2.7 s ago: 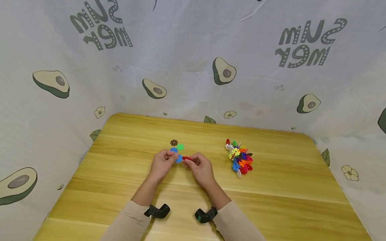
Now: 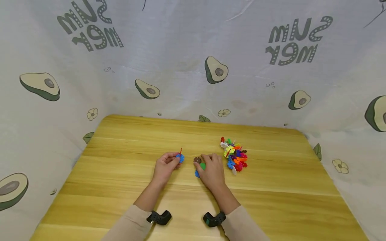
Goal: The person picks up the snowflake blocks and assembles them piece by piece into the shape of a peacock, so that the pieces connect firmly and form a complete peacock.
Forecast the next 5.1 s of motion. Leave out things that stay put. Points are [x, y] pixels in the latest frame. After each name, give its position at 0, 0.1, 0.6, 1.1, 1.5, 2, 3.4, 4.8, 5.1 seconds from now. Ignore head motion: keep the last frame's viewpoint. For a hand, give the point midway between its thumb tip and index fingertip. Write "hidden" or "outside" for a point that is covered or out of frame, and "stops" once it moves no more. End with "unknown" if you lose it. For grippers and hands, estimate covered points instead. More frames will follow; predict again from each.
brown snowflake block: [197, 160] [197, 160] [190, 162] [190, 163] [192, 164] [192, 164] [184, 150] [170, 150] hidden
blue snowflake block: [197, 174] [197, 174] hidden hidden hidden hidden [191, 162] [181, 158] [183, 157]
right hand: [204, 161] [204, 161] [198, 164] [198, 165] [198, 166] [198, 166] [196, 165] [209, 167] [207, 166]

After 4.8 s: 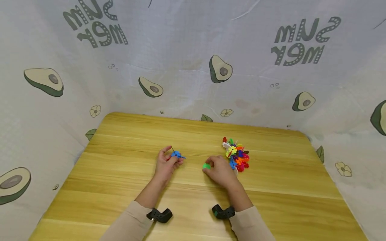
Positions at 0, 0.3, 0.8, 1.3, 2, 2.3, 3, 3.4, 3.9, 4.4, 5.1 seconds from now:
blue snowflake block: [177, 154] [179, 155] [185, 156] stops
red snowflake block: hidden hidden [176, 162] [177, 163] [185, 167] [184, 165] [183, 166] [184, 167] [184, 166] [186, 164] [188, 166]
brown snowflake block: [173, 149] hidden hidden hidden [181, 168] [179, 168] [179, 170] [179, 169] [180, 169] [184, 170] [186, 171]
green snowflake block: [206, 166] [203, 164] [193, 159] [193, 159] [192, 161] [188, 158] [189, 159] stops
multicolored snowflake block assembly: [237, 156] [237, 156] [237, 156] [237, 156] [237, 156] [237, 156] [228, 152] [224, 159] [219, 157] [204, 156] [201, 158]
left hand: [182, 153] [186, 156] [191, 159] [193, 159] [193, 156] [188, 156] [189, 157] stops
right hand: [211, 167] [209, 165] [199, 163] [198, 163] [198, 163] [205, 158] [243, 148] [237, 151] [232, 154] [218, 155] [214, 157]

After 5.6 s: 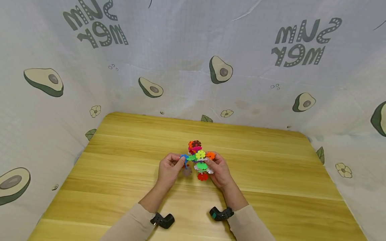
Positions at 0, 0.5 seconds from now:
brown snowflake block: [187, 171] [187, 163]

